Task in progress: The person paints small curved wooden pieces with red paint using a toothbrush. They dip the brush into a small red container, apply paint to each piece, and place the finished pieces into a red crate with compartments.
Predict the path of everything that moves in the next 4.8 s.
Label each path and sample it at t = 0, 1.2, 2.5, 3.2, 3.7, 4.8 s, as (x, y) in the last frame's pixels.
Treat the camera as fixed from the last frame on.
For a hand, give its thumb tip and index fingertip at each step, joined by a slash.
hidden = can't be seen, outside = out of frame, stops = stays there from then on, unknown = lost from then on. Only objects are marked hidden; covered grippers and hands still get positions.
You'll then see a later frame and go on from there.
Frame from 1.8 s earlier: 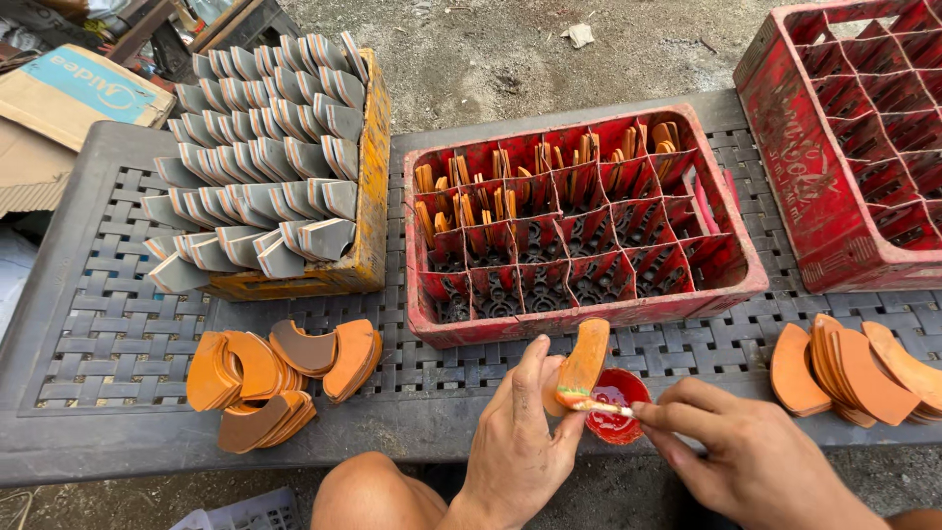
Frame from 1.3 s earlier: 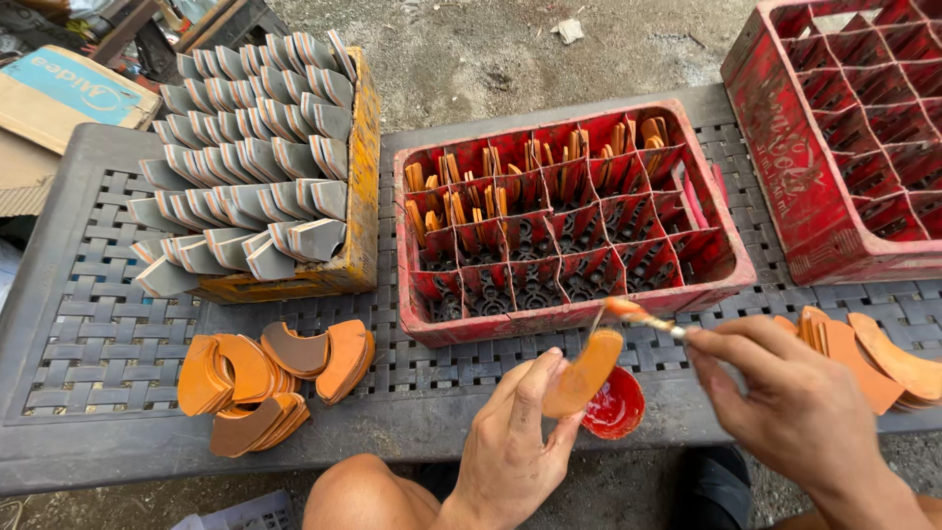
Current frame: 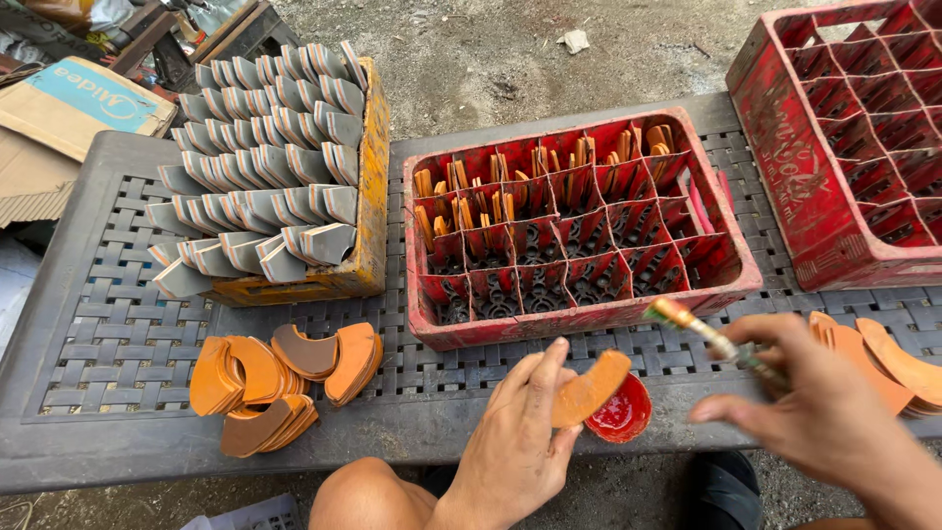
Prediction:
green and white toothbrush: (724, 346) (675, 382) (655, 395) (694, 341) (625, 396) (647, 350)
small stack of curved orange pieces: (592, 389) (589, 383) (592, 402) (578, 367) (575, 362) (582, 369)
left hand: (573, 433)/(557, 340) (570, 395)/(621, 391) (568, 422)/(622, 422) (576, 409)/(557, 366) (559, 397)/(544, 357) (557, 402)/(550, 364)
right hand: (704, 404)/(711, 345) (691, 403)/(685, 379) (672, 414)/(662, 387) (710, 366)/(720, 341) (640, 420)/(639, 395) (658, 369)/(672, 354)

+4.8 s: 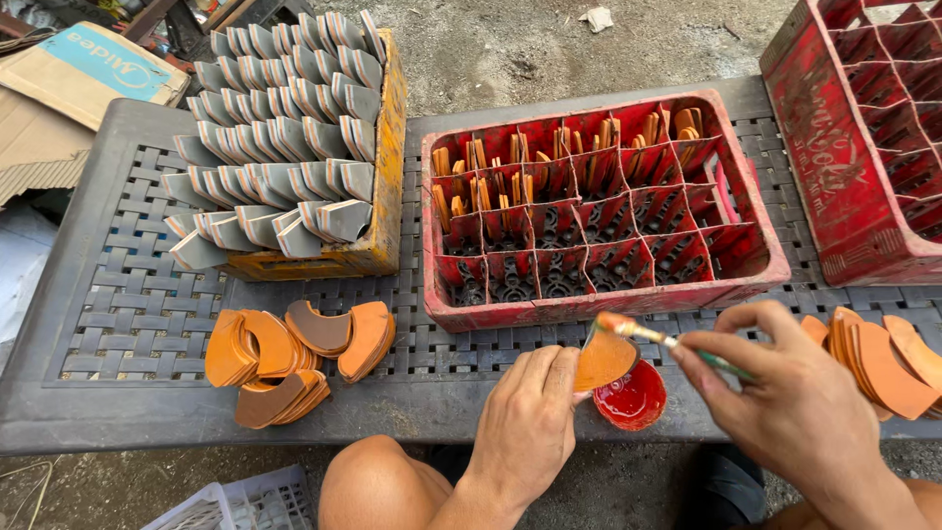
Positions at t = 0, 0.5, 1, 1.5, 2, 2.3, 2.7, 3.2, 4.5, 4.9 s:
green and white toothbrush: (671, 343) (674, 347) (655, 367) (706, 319) (674, 371) (704, 378) (739, 346) (763, 294) (546, 178) (544, 158)
small stack of curved orange pieces: (603, 359) (595, 357) (590, 347) (580, 341) (567, 343) (570, 359) (592, 367) (590, 331) hidden hidden
left hand: (576, 392)/(571, 352) (572, 391)/(563, 348) (569, 382)/(558, 343) (567, 380)/(549, 337) (564, 370)/(597, 338) (569, 403)/(586, 325) (557, 387)/(553, 330) (550, 362)/(512, 282) (590, 369)/(599, 363) (592, 377)/(599, 369)
right hand: (682, 363)/(697, 348) (678, 363)/(684, 345) (665, 394)/(672, 373) (707, 337)/(724, 309) (602, 408)/(618, 367) (627, 413)/(621, 365) (659, 391)/(655, 356) (656, 333)/(646, 301) (582, 192)/(584, 182) (589, 172)/(588, 168)

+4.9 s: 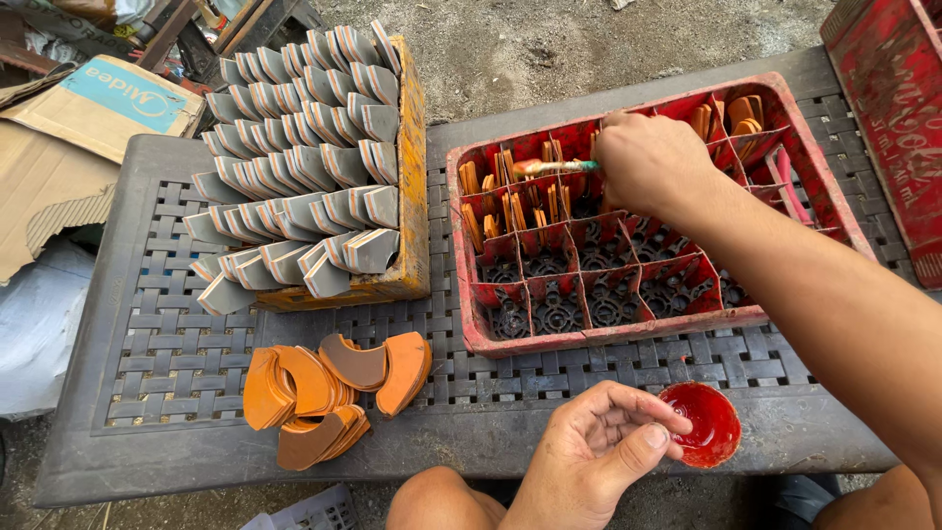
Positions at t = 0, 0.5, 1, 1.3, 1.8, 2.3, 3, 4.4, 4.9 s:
green and white toothbrush: (571, 166) (580, 161) (576, 174) (581, 166) (692, 111) (793, 135) (807, 124) (827, 122) (882, 133)
small stack of curved orange pieces: hidden hidden hidden (599, 204) (616, 200) (618, 195) stops
left hand: (659, 434)/(664, 421) (662, 439)/(667, 423) (670, 441)/(673, 424) (670, 443)/(673, 426) (603, 307)/(593, 290) (598, 188)/(576, 179) (604, 195)/(591, 181) (591, 172)/(603, 144) (589, 173)/(603, 155)
right hand: (623, 178)/(622, 173) (615, 185)/(601, 157) (600, 192)/(598, 168) (609, 184)/(605, 159) (655, 164)/(669, 139) (737, 178)/(743, 169) (751, 174)/(756, 168) (773, 168)/(782, 162) (819, 179)/(832, 170)

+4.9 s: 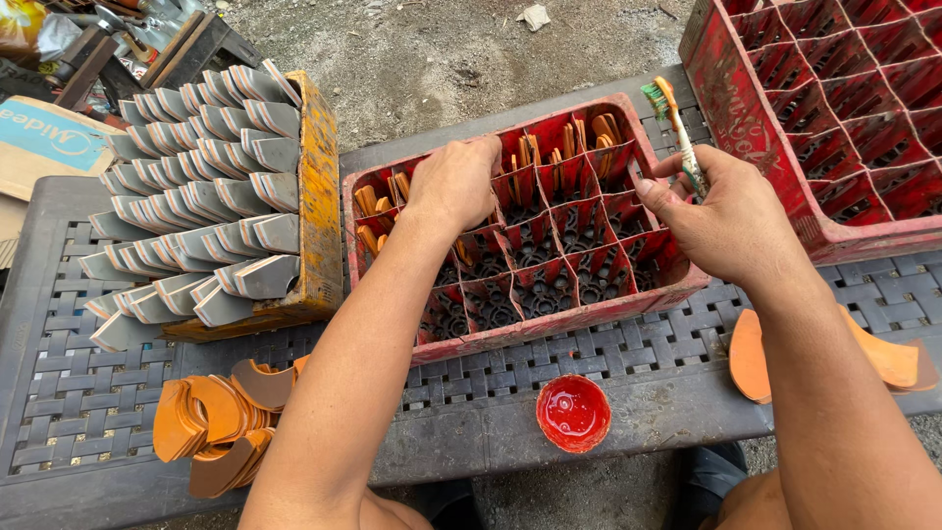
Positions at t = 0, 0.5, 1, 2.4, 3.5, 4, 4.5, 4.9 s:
green and white toothbrush: (684, 146) (759, 281) (710, 344) (592, 355) (605, 420) (589, 420) (611, 426) (599, 468)
small stack of curved cream and orange pieces: hidden hidden hidden (529, 393) (453, 399) (474, 412) (472, 416) (466, 403)
left hand: (472, 190)/(484, 172) (501, 423)/(485, 386) (516, 497)/(503, 472) (530, 423)/(530, 412) (467, 455)/(446, 430) (486, 465)/(467, 438) (484, 467)/(465, 440) (481, 455)/(464, 424)
right hand: (639, 187)/(658, 179) (739, 332)/(774, 318) (710, 379)/(747, 363) (563, 398)/(569, 360) (630, 457)/(627, 421) (622, 457)/(614, 437) (636, 472)/(632, 436) (621, 504)/(610, 472)

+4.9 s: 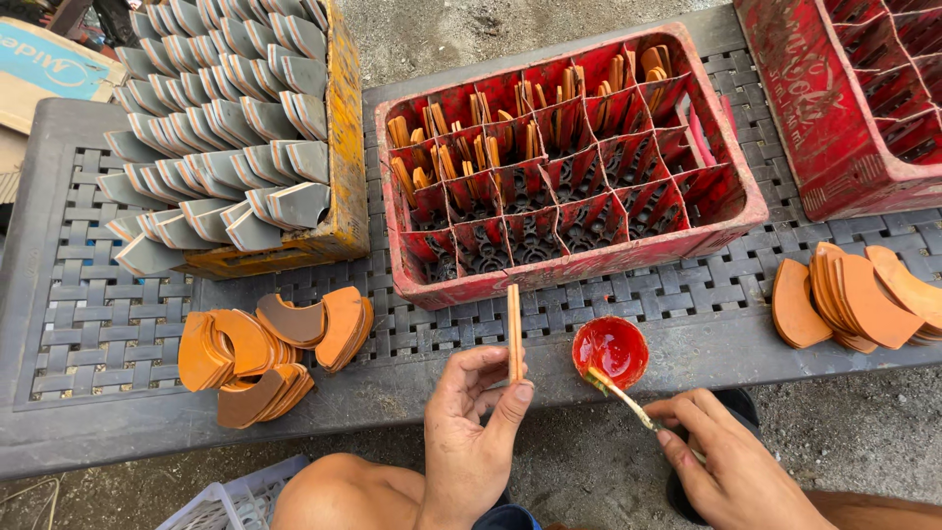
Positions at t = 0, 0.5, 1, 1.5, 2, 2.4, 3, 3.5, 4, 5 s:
green and white toothbrush: (636, 409) (720, 364) (641, 340) (621, 373) (671, 316) (640, 391) (628, 371) (688, 312) (652, 366) (637, 381)
small stack of curved cream and orange pieces: (514, 336) (526, 349) (554, 356) (560, 368) (557, 367) (569, 370) (566, 367) (571, 367) (575, 354) (572, 356)
left hand: (530, 386)/(510, 356) (508, 376)/(517, 353) (521, 383)/(540, 363) (527, 397)/(543, 366) (522, 393)/(546, 367) (523, 390)/(558, 369) (526, 394)/(553, 366) (579, 425)/(549, 369) (578, 399)/(539, 348) (570, 397)/(529, 345)
right hand: (659, 443)/(647, 414) (768, 392)/(724, 365) (655, 375)/(642, 345) (654, 390)/(640, 361) (688, 345)/(688, 318) (672, 408)/(644, 383) (666, 392)/(649, 364) (709, 346)/(704, 315) (678, 389)/(671, 361) (674, 392)/(656, 380)

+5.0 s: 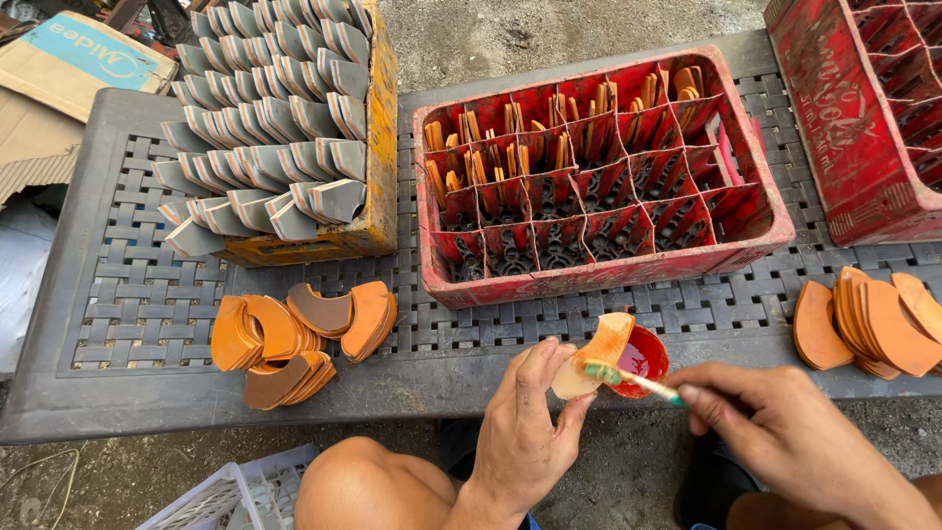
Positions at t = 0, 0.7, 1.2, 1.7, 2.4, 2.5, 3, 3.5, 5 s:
green and white toothbrush: (655, 387) (641, 365) (620, 391) (676, 335) (687, 319) (674, 357) (703, 331) (674, 416) (635, 377)
small stack of curved cream and orange pieces: (595, 356) (584, 350) (581, 352) (591, 364) (597, 375) (595, 375) (586, 374) (579, 407) (605, 390)
left hand: (590, 397)/(554, 342) (586, 392)/(540, 327) (587, 395)/(537, 329) (587, 405)/(556, 344) (583, 413)/(558, 345) (586, 412)/(558, 340) (576, 414)/(547, 339) (574, 443)/(547, 324) (620, 425)/(613, 395)
right hand: (692, 399)/(673, 387) (667, 402)/(660, 372) (663, 415)/(639, 383) (702, 361)/(695, 335) (704, 352)/(703, 327) (697, 366)/(694, 340) (727, 357)/(734, 317) (648, 436)/(635, 390) (672, 413)/(656, 381)

